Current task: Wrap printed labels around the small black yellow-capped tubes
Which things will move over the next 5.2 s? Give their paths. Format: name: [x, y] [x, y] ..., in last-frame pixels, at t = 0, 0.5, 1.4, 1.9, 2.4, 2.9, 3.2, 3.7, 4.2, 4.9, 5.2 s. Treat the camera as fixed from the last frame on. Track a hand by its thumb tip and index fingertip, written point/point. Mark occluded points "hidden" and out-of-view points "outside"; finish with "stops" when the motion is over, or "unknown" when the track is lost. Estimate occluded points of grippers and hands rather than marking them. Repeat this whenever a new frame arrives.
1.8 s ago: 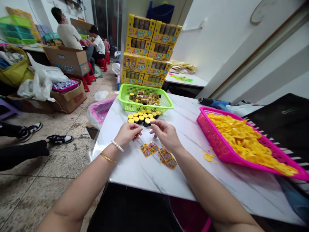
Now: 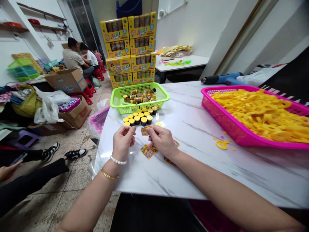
black tube with yellow cap: [159, 125] [159, 125] [158, 126] [143, 126] [143, 130] [144, 129] [144, 128] [143, 133] [139, 133] [137, 133] [138, 138]
printed yellow label sleeve: [145, 131] [143, 133] [138, 131] [137, 129] [137, 131] [138, 131] [139, 130] [138, 133] [137, 132] [137, 132] [139, 137]
left hand: [139, 126]/[135, 132] [144, 131]/[141, 132] [138, 129]/[138, 131] [133, 128]/[133, 129] [134, 129]/[135, 129] [138, 130]/[138, 131] [138, 129]/[138, 131] [137, 127]/[135, 131] [143, 135]/[142, 130] [141, 132]/[139, 131] [140, 127]/[138, 135]
right hand: [146, 128]/[149, 137] [144, 132]/[145, 140] [156, 127]/[157, 123] [146, 126]/[146, 125] [143, 135]/[146, 128] [145, 128]/[150, 127] [145, 126]/[151, 128] [142, 136]/[147, 132] [142, 138]/[140, 129] [142, 135]/[142, 132] [140, 137]/[139, 131]

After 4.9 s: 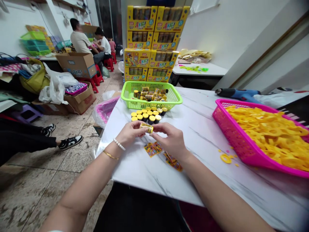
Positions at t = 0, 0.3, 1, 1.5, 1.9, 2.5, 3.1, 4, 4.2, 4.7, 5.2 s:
black tube with yellow cap: [147, 128] [148, 133] [146, 136] [151, 123] hidden hidden hidden hidden hidden hidden hidden
printed yellow label sleeve: [146, 128] [147, 132] [145, 136] [149, 121] hidden hidden hidden hidden hidden hidden hidden
printed yellow label sleeve: hidden hidden hidden hidden [148, 148] [149, 130] [151, 129] [147, 127] [147, 130] [142, 123] [142, 124]
left hand: [150, 128]/[147, 126] [150, 123]/[145, 131] [149, 123]/[148, 134] [146, 122]/[149, 132] [144, 125]/[143, 130] [153, 129]/[147, 133] [147, 123]/[145, 131] [146, 127]/[146, 127] [146, 128]/[145, 128] [139, 122]/[140, 122] [139, 121]/[140, 122]
right hand: [150, 131]/[150, 128] [149, 133]/[147, 127] [148, 136]/[149, 132] [154, 119]/[155, 116] [152, 141]/[149, 138] [150, 128]/[151, 124] [153, 126]/[154, 131] [159, 120]/[162, 115] [156, 121]/[159, 118] [159, 117]/[156, 115] [150, 124]/[152, 120]

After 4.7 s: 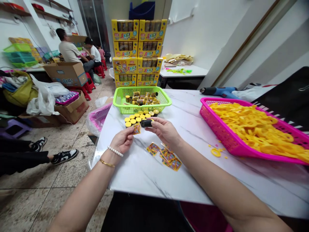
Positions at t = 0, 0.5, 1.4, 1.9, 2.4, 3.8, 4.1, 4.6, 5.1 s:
black tube with yellow cap: [146, 123] [144, 129] [142, 131] [140, 132] [138, 132] [140, 132] hidden hidden hidden
black tube with yellow cap: hidden hidden hidden hidden hidden [138, 126] [138, 126] [143, 135] [145, 134]
left hand: [133, 128]/[134, 127] [133, 127]/[134, 128] [143, 132]/[141, 132] [143, 132]/[140, 131] [143, 130]/[141, 130] [138, 122]/[141, 134] [139, 128]/[136, 134] [140, 130]/[138, 135] [144, 132]/[141, 135]
right hand: [151, 122]/[148, 119] [143, 129]/[145, 125] [143, 135]/[142, 126] [142, 134]/[141, 128] [139, 134]/[140, 130] [142, 128]/[143, 125] [145, 110]/[148, 108] [146, 133]/[148, 130] [152, 143]/[153, 145]

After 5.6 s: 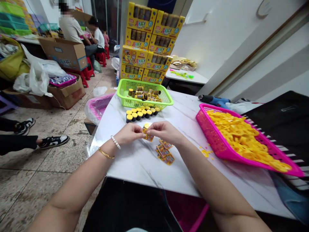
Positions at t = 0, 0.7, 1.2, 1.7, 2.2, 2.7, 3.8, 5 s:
black tube with yellow cap: [146, 127] [146, 127] [146, 127] [154, 121] [149, 124] [150, 124] [146, 130] [148, 129]
printed yellow label sleeve: [148, 135] [151, 125] [141, 125] [140, 124] [141, 124] [143, 124] [144, 129] [146, 128]
left hand: [148, 136]/[142, 137] [148, 120]/[145, 128] [143, 121]/[138, 124] [137, 122]/[137, 122] [138, 121]/[140, 123] [141, 120]/[139, 120] [151, 129]/[145, 129] [148, 122]/[144, 129]
right hand: [145, 132]/[147, 133] [154, 121]/[151, 128] [150, 124]/[147, 120] [159, 119]/[153, 118] [153, 121]/[151, 121] [153, 124]/[152, 122] [149, 130]/[148, 129] [150, 129]/[149, 127]

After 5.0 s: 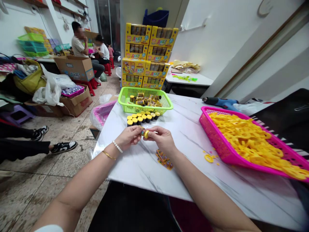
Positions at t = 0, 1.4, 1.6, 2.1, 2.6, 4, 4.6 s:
printed yellow label sleeve: hidden [160, 147] [143, 134] [144, 135] [151, 133] [123, 142] [118, 136]
printed yellow label sleeve: hidden hidden hidden [139, 141] [144, 134] hidden hidden
printed yellow label sleeve: hidden hidden hidden [146, 140] [153, 138] [153, 139] hidden
left hand: [144, 127]/[143, 134] [149, 133]/[146, 139] [147, 132]/[144, 136] [147, 134]/[142, 132] [142, 129]/[141, 129] [123, 140]/[123, 141] [115, 134]/[115, 135]
right hand: [147, 133]/[147, 132] [161, 142]/[161, 143] [146, 138]/[146, 135] [143, 131]/[142, 139] [153, 130]/[153, 137] [124, 135]/[127, 142] [131, 126]/[127, 126]

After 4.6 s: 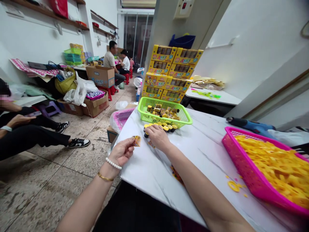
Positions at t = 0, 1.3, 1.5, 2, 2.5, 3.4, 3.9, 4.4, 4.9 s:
black tube with yellow cap: [146, 133] [148, 131] [144, 134] [142, 137] [143, 139] [141, 144] [139, 144] [154, 131] [156, 118]
printed yellow label sleeve: [137, 140] [140, 132] [137, 134] [140, 137] [142, 139] [140, 143] [138, 143] [153, 130] [154, 116]
left hand: [135, 138]/[135, 139] [138, 131]/[136, 131] [144, 134]/[141, 130] [140, 137]/[139, 135] [144, 138]/[142, 138] [138, 136]/[138, 143] [138, 135]/[137, 146] [153, 120]/[150, 132] [148, 127]/[147, 131]
right hand: [148, 134]/[144, 132] [146, 135]/[149, 130] [145, 138]/[145, 130] [144, 140]/[142, 133] [145, 135]/[143, 138] [144, 145]/[142, 141] [142, 145]/[141, 145] [154, 134]/[153, 128] [155, 122]/[156, 117]

